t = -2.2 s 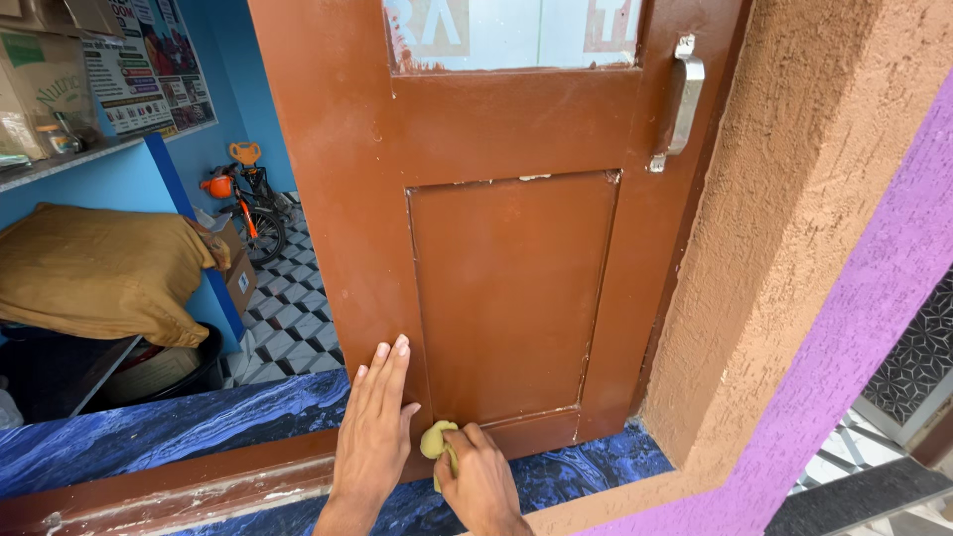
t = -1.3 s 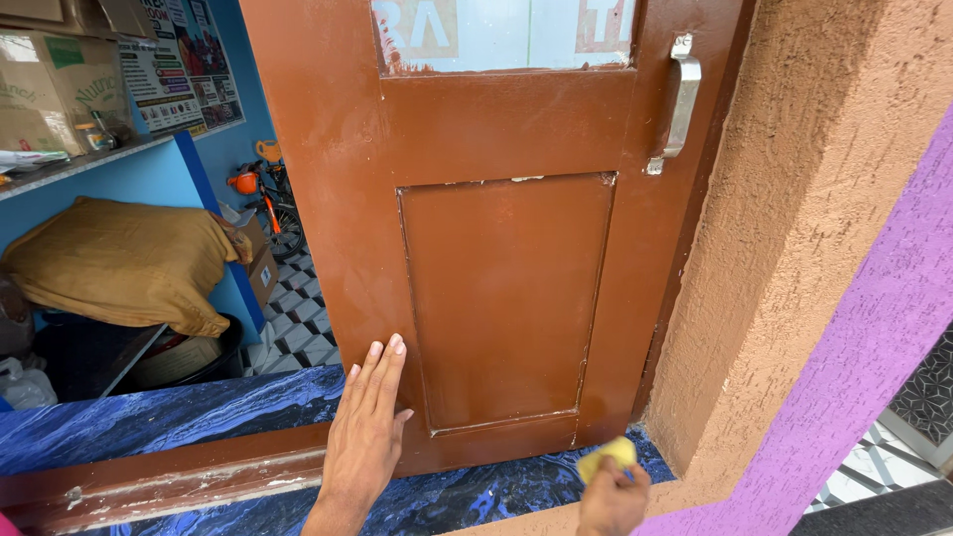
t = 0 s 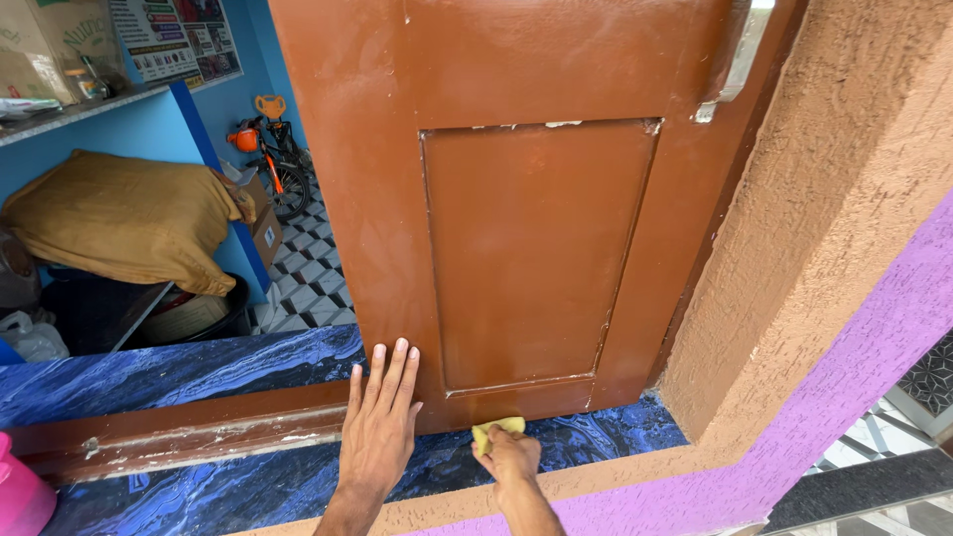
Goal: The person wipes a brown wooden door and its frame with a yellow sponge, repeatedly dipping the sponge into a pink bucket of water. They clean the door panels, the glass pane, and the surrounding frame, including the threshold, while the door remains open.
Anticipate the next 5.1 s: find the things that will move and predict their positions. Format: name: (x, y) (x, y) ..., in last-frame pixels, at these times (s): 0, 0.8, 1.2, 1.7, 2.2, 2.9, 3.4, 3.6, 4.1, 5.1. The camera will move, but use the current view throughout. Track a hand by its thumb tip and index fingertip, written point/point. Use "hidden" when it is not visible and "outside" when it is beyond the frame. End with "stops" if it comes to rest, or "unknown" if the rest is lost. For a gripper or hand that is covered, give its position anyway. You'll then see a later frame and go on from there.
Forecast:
yellow sponge: (496, 433) (385, 449) (395, 433) (445, 411) (502, 363) (477, 159) (374, 66) (325, 101) (291, 17) outside
left hand: (417, 402)/(412, 353) (366, 419)/(371, 383) (387, 403)/(372, 389) (416, 398)/(420, 388) (461, 346)/(464, 344) (360, 180)/(350, 161) (261, 57)/outside (261, 51)/outside (188, 27)/outside outside
right hand: (492, 425)/(486, 431) (388, 447)/(379, 449) (413, 422)/(391, 432) (453, 415)/(459, 377) (489, 402)/(517, 323) (494, 198)/(489, 144) (416, 109)/(385, 64) (365, 149)/(312, 111) (351, 61)/(282, 22) outside

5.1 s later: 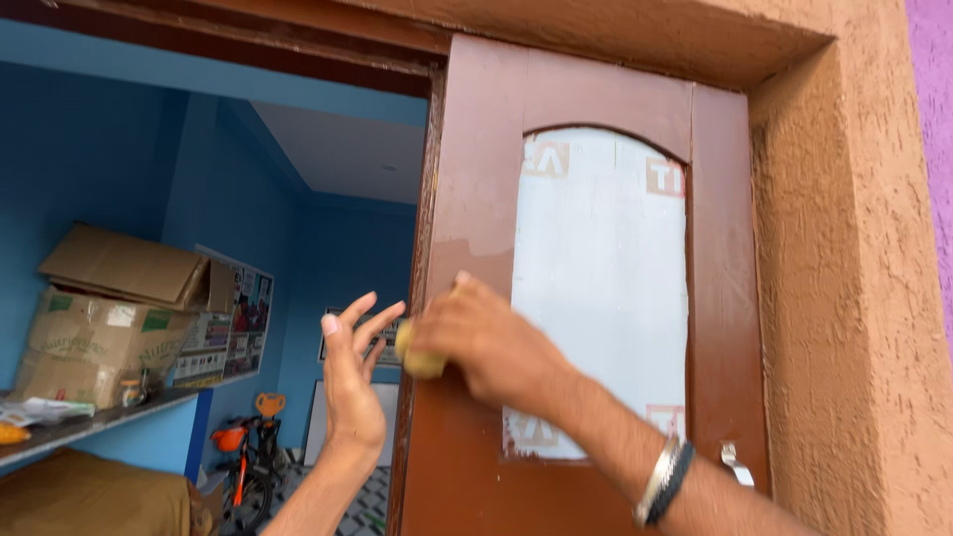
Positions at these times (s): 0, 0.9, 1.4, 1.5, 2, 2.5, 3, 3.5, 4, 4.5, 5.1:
yellow sponge: (421, 347) (424, 335) (421, 364) (427, 361) (451, 250) (452, 223) (492, 291) (528, 329) (525, 280) (529, 211) (530, 129)
left hand: (325, 319)/(376, 295) (312, 311)/(370, 307) (339, 294)/(386, 284) (355, 286)/(390, 270) (390, 234)/(420, 222) (375, 240)/(405, 228) (453, 227)/(454, 192) (504, 284)/(495, 229) (510, 292)/(504, 233) (511, 286)/(507, 228) (522, 190)/(514, 134)
right hand: (465, 350)/(417, 345) (459, 336)/(419, 333) (441, 385)/(411, 385) (441, 373)/(417, 369) (471, 270)/(452, 263) (463, 245)/(445, 235) (524, 313)/(491, 302) (549, 363)/(524, 333) (560, 296)/(532, 283) (552, 214)/(529, 219) (556, 134)/(525, 128)

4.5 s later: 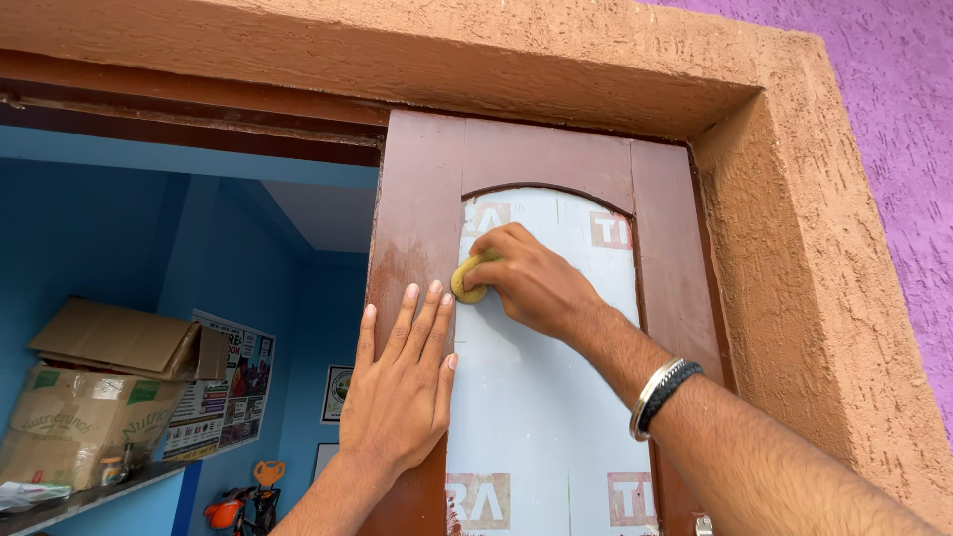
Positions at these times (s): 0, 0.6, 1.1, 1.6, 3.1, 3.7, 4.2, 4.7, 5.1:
yellow sponge: (471, 278) (471, 197) (540, 190) (602, 216) (643, 468) (552, 479) (451, 491) (634, 444) (461, 440)
left hand: (448, 359)/(442, 299) (463, 257)/(453, 204) (461, 259)/(450, 207) (457, 261)/(446, 211) (445, 359)/(436, 298) (441, 360)/(433, 300) (437, 363)/(430, 302) (439, 364)/(430, 303) (432, 360)/(430, 306)
right hand: (495, 279)/(470, 287) (496, 201)/(466, 196) (555, 198)/(541, 189) (616, 233)/(610, 218) (647, 493)/(652, 467) (562, 511)/(559, 486) (457, 532)/(450, 497) (619, 454)/(638, 439) (442, 472)/(462, 430)

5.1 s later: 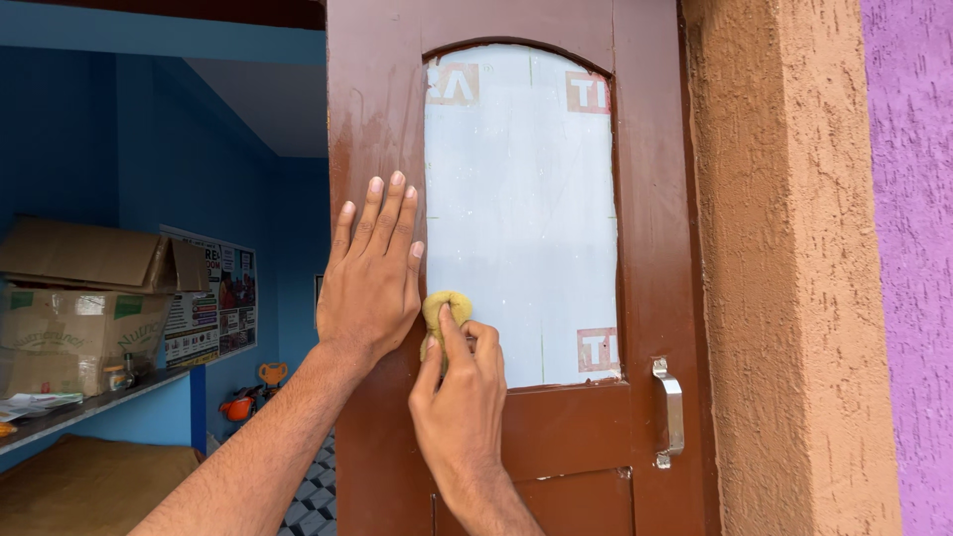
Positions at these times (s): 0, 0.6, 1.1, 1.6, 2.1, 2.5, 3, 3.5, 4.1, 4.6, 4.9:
yellow sponge: (445, 319) (445, 137) (511, 273) (443, 319) (470, 342) (604, 310) (484, 237) (462, 199) (436, 144) (538, 130) (444, 111)
left hand: (412, 247)/(407, 194) (386, 252)/(409, 191) (386, 245)/(403, 197) (403, 250)/(402, 202) (411, 252)/(409, 203) (410, 254)/(405, 199) (417, 239)/(404, 197) (438, 177)/(429, 118) (411, 120)/(404, 138) (409, 117)/(400, 90) (416, 124)/(395, 76)
right hand: (429, 345)/(446, 310) (445, 154)/(446, 134) (504, 296)/(508, 271) (440, 349)/(442, 321) (464, 369)/(470, 339) (588, 326)/(599, 305) (484, 263)/(484, 240) (461, 224)/(461, 197) (439, 170)/(438, 146) (532, 143)/(537, 125) (448, 127)/(448, 110)

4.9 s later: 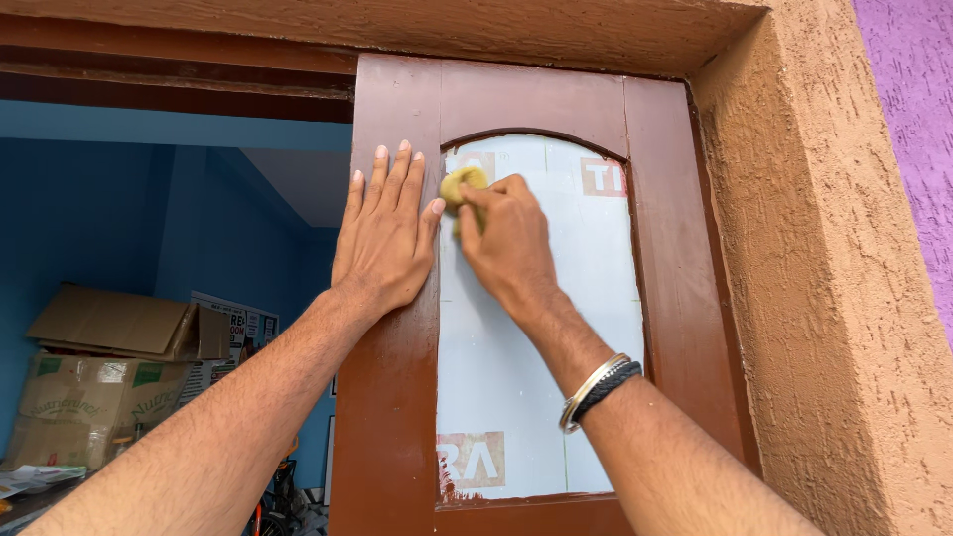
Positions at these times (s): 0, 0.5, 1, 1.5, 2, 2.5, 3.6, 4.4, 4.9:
yellow sponge: (463, 191) (551, 158) (483, 134) (589, 140) (611, 221) (640, 365) (688, 439) (671, 389) (675, 464)
left hand: (434, 204)/(415, 159) (440, 193)/(430, 138) (439, 177)/(429, 126) (438, 175)/(427, 123) (427, 177)/(416, 128) (608, 312)/(591, 260) (664, 426)/(622, 323) (658, 421)/(633, 310) (649, 516)/(606, 448)
right hand: (467, 206)/(467, 189) (545, 176)/(545, 159) (491, 143)/(487, 138) (598, 148)/(596, 143) (622, 238)/(623, 233) (674, 384)/(652, 366) (734, 467)/(708, 451) (701, 421)/(689, 396) (695, 500)/(670, 452)

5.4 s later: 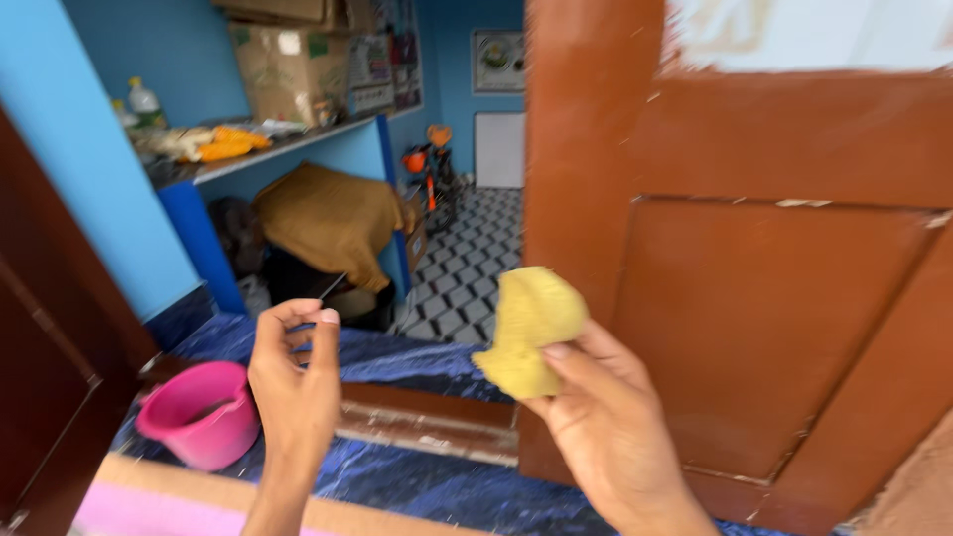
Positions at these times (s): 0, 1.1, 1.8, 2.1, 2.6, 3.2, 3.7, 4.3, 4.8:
yellow sponge: (529, 331) (341, 397) (462, 450) (446, 477) (441, 447) (444, 427) (447, 404) hidden hidden
small pink bucket: (201, 414) (247, 413) (457, 473) (451, 468) stops
left hand: (329, 319)/(314, 313) (226, 424)/(212, 418) (436, 485)/(438, 460) (430, 476)/(429, 452) (400, 441)/(407, 442) (403, 432)/(389, 424) (411, 436)/(397, 428) stops
right hand: (560, 346)/(527, 305) (350, 405)/(340, 388) (470, 464)/(465, 437) (448, 480)/(457, 475) (441, 444)/(434, 440) (442, 442)/(433, 435) (426, 404)/(450, 429) (436, 382)/(446, 410) (413, 378)/(448, 414)

